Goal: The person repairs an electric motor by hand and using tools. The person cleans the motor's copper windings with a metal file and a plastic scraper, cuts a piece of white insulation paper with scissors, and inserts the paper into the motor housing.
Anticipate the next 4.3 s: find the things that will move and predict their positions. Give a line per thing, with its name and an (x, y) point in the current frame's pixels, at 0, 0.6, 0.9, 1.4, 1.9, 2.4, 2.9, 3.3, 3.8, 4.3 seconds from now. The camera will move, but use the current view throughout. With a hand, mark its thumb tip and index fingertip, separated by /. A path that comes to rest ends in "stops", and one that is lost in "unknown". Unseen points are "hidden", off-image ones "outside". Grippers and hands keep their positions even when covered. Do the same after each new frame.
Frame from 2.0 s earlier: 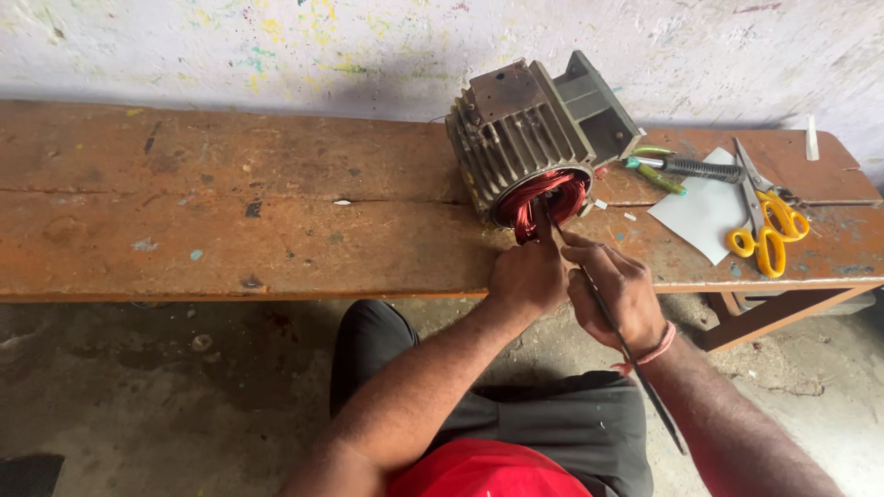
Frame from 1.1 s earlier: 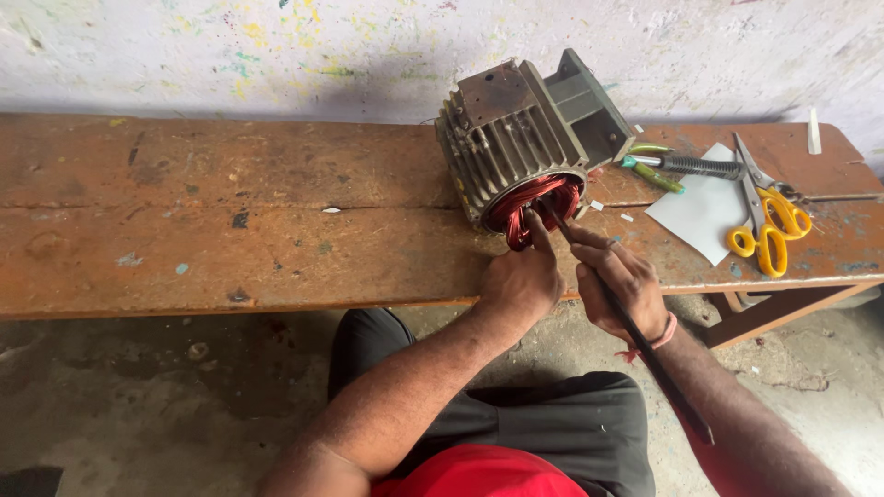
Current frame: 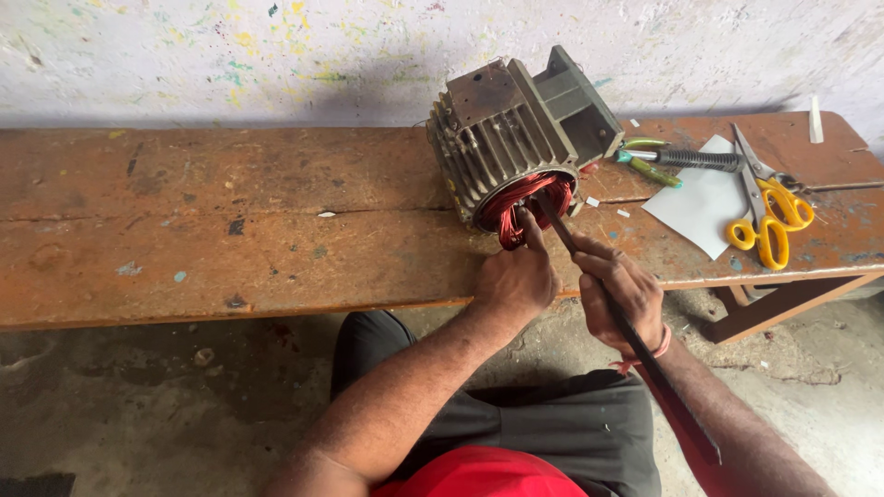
long flat dark scraper strip: (626, 327) (597, 316) (574, 268) (623, 318) (687, 275) (656, 302) (578, 274) (592, 336) (659, 319) (664, 303)
left hand: (539, 265)/(517, 211) (549, 270)/(526, 241) (552, 269)/(535, 276) (563, 273)/(517, 209) (581, 261)/(519, 198) (563, 275)/(515, 206) (563, 269)/(554, 255) (561, 262)/(540, 228) (563, 270)/(520, 198) (560, 277)/(516, 203)
right hand: (585, 270)/(581, 259) (559, 254)/(550, 239) (531, 215)/(530, 200) (573, 282)/(566, 271) (605, 240)/(593, 226) (604, 248)/(598, 241) (534, 223)/(527, 211) (555, 274)/(547, 255) (611, 267)/(606, 256) (614, 267)/(606, 257)

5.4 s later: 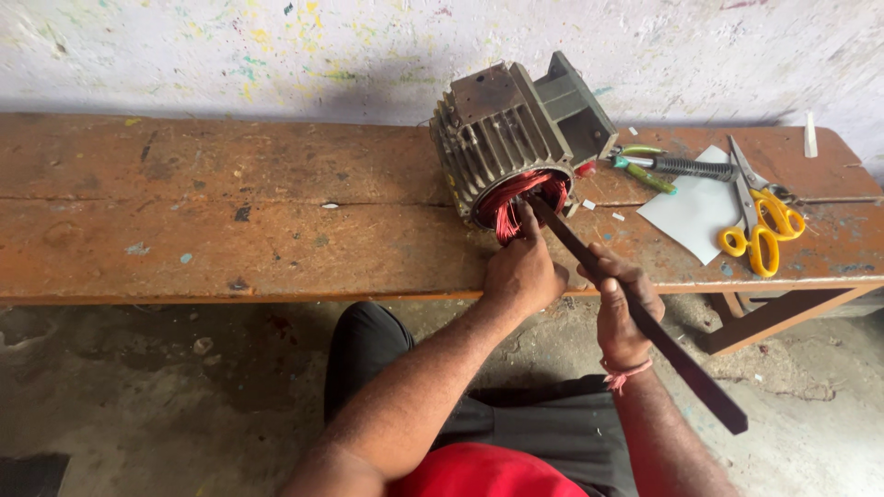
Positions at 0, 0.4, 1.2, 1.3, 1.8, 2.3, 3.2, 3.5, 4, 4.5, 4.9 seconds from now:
long flat dark scraper strip: (635, 309) (627, 318) (635, 300) (636, 290) (633, 299) (689, 266) (643, 235) stops
left hand: (555, 275)/(514, 201) (551, 273)/(511, 201) (556, 276)/(512, 203) (556, 275)/(512, 201) (557, 274)/(511, 200) (553, 277)/(514, 204) (555, 277)/(515, 210) (557, 283)/(517, 209) (555, 280)/(538, 255) (560, 281)/(538, 252) (552, 287)/(538, 278)
right hand: (606, 282)/(602, 269) (597, 284)/(595, 272) (620, 277)/(609, 264) (622, 275)/(613, 262) (615, 282)/(602, 266) (677, 243)/(678, 236) (542, 242)/(531, 208) (541, 249)/(526, 212) (536, 243)/(532, 215) (537, 240)/(521, 212) (527, 235)/(516, 220)

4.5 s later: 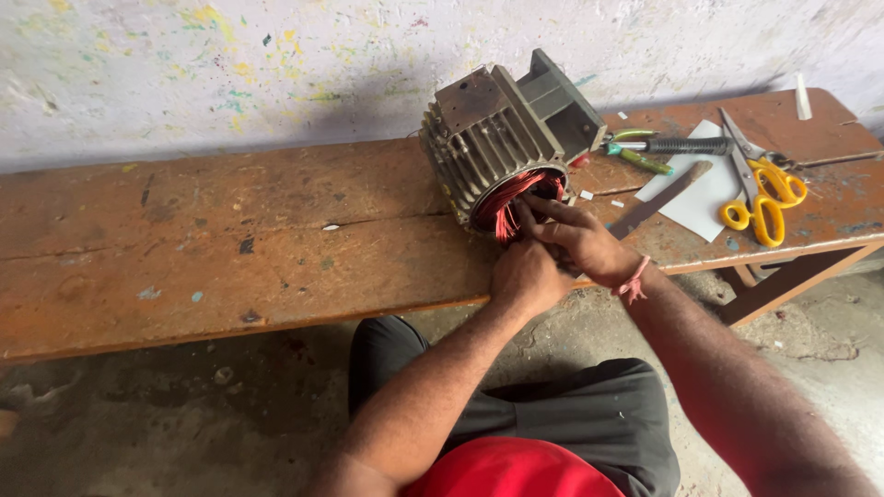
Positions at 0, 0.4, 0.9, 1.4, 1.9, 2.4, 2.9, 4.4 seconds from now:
left hand: (568, 267)/(543, 240) (561, 273)/(546, 266) (565, 277)/(531, 247) (414, 142)/(422, 129) (441, 98)/(441, 103) (462, 115)/(457, 119) (471, 91)/(465, 96) (465, 86)/(451, 88)
right hand: (540, 229)/(521, 203) (531, 226)/(518, 212) (532, 239)/(511, 210) (517, 245)/(521, 209) (522, 237)/(519, 206) (526, 239)/(524, 206) stops

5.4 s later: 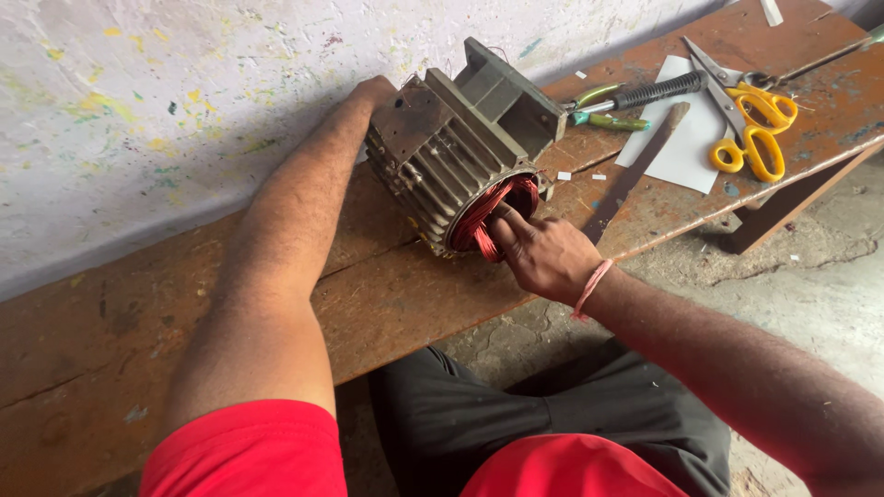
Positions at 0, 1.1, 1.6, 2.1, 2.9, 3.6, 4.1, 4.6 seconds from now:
left hand: (423, 98)/(403, 99) (410, 105)/(398, 103) (405, 97)/(391, 102) (377, 99)/(373, 103) (497, 255)/(485, 219) (504, 247)/(486, 227) (525, 270)/(434, 219) (502, 258)/(422, 207)
right hand: (512, 247)/(499, 223) (511, 252)/(498, 225) (506, 260)/(502, 217) (509, 249)/(507, 226) (507, 253)/(516, 231) (515, 261)/(519, 240) (520, 258)/(498, 223) (529, 252)/(497, 218)

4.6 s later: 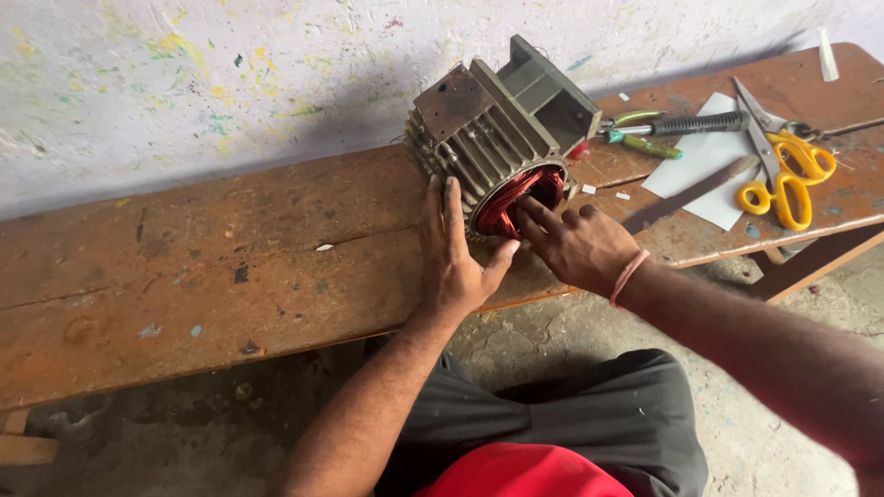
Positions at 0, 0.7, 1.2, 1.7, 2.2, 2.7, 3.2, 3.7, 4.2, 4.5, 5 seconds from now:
grey finned electric motor with copper windings: (499, 135) (499, 135) (483, 133) (489, 170) (457, 171) (463, 165) (455, 165) stops
long flat dark scraper strip: (681, 199) (681, 199) (681, 199) (681, 199) (681, 199) (681, 199) (676, 222) (710, 212) (798, 220) (622, 273) (596, 273)
left hand: (514, 244)/(448, 181) (513, 134)/(433, 84) (484, 124)/(445, 79) (402, 118)/(392, 96) (373, 116)/(385, 90) (373, 82)/(385, 76) (441, 259)/(409, 221) (375, 227)/(357, 203) (380, 124)/(386, 141) (399, 104)/(402, 119) (401, 101)/(405, 114)
right hand: (542, 245)/(518, 208) (607, 168)/(612, 141) (505, 197)/(538, 130) (574, 224)/(576, 208) (429, 285)/(475, 189) (668, 194)/(687, 185) (671, 195)/(696, 150) (703, 199)/(723, 179) (808, 216)/(803, 201) (610, 280)/(582, 233) (530, 231)/(511, 209)

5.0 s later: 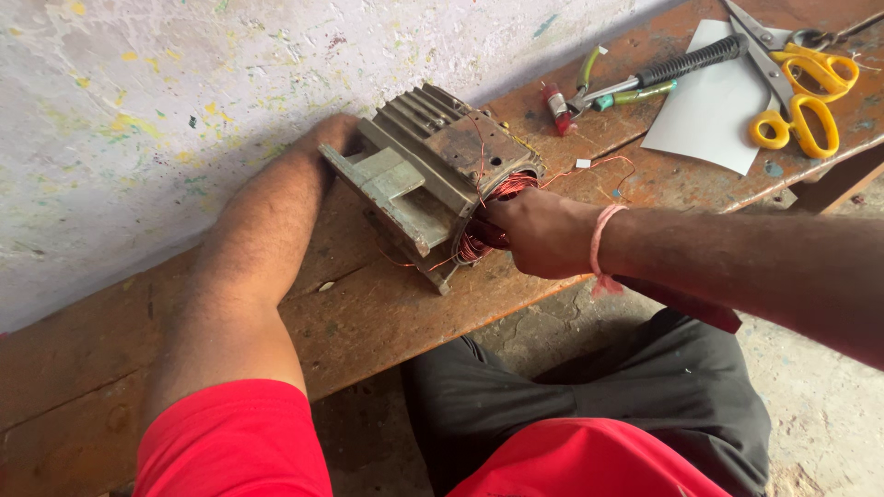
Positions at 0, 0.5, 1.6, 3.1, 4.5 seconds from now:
long flat dark scraper strip: (602, 271) (582, 268) (582, 288) (610, 275) (653, 327)
right hand: (524, 240)/(500, 219) (515, 237)/(499, 229) (502, 233)/(489, 222) (513, 236)/(488, 218) (552, 251)/(514, 207)

